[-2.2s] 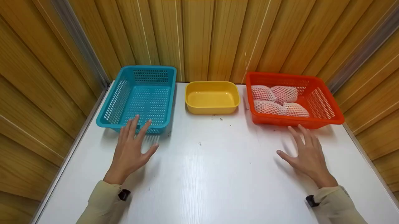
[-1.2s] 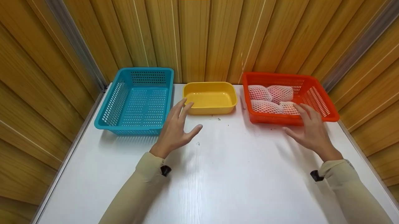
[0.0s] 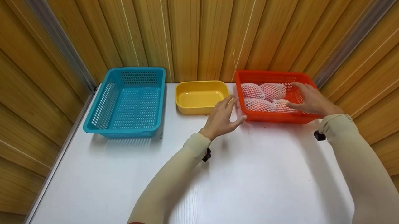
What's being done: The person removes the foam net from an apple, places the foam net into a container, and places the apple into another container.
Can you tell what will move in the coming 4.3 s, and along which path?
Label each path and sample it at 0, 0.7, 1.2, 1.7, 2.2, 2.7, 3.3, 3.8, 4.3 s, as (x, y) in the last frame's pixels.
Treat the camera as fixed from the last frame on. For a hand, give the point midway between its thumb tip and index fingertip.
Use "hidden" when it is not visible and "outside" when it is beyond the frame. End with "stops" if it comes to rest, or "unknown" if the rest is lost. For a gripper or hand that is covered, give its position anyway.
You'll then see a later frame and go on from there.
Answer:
right hand: (292, 97) (290, 99) (285, 103) (283, 107) (280, 107) (280, 108) (282, 105) (284, 101) (285, 99)

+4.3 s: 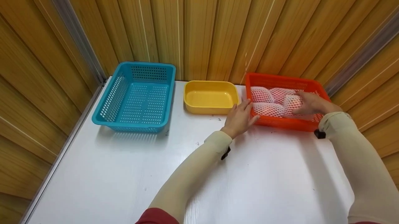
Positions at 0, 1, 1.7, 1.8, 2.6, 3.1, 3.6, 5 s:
red apple: (293, 104) (300, 102) (305, 102) (305, 102) (307, 104) (306, 106) (297, 109) (260, 119)
white foam net: (292, 104) (299, 103) (302, 103) (303, 103) (305, 104) (303, 106) (294, 109) (259, 119)
right hand: (295, 105) (302, 103) (306, 104) (307, 104) (309, 104) (306, 106) (297, 110) (260, 121)

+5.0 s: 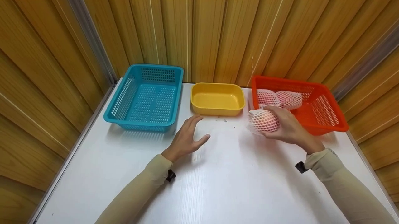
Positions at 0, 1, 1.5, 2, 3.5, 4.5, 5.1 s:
red apple: (266, 121) (234, 133) (220, 137) stops
white foam net: (264, 121) (231, 134) (218, 138) (216, 139) (217, 139) stops
left hand: (209, 128) (200, 134) (198, 135) (197, 135) (199, 137) (205, 139) (206, 139)
right hand: (266, 123) (235, 134) (222, 139) (220, 139) (221, 140) (229, 139) (236, 140)

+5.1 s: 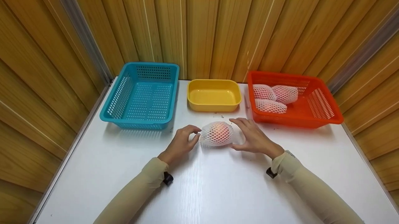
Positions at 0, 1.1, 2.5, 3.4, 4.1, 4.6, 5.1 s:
red apple: (218, 133) (219, 133) (221, 133) (218, 134) (216, 134) (213, 133) (205, 135)
left hand: (204, 135) (212, 131) (220, 133) (217, 134) (216, 135) (214, 135) (209, 136)
right hand: (233, 135) (247, 137) (254, 140) (239, 136) (229, 137) (228, 136) (228, 134)

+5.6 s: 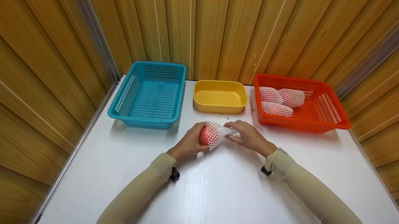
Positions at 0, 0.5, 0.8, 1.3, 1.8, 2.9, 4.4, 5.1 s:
red apple: (209, 136) (205, 137) (202, 138) (199, 138) stops
white foam net: (218, 134) (216, 132) (216, 130) (220, 120) (222, 112) (226, 87) (226, 93) (228, 94)
left hand: (212, 138) (210, 139) (207, 140) (204, 141) stops
right hand: (229, 134) (231, 132) (230, 129) (229, 118) (231, 116) (234, 91) (232, 97) (231, 97)

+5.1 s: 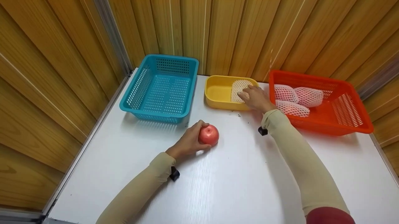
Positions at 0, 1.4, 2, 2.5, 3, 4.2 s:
red apple: (209, 135) (213, 126) (207, 117) (194, 105) (178, 96) (158, 87)
left hand: (213, 139) (220, 129) (215, 120) (201, 108) (185, 98) (162, 88)
right hand: (243, 94) (237, 100) (234, 100) unknown

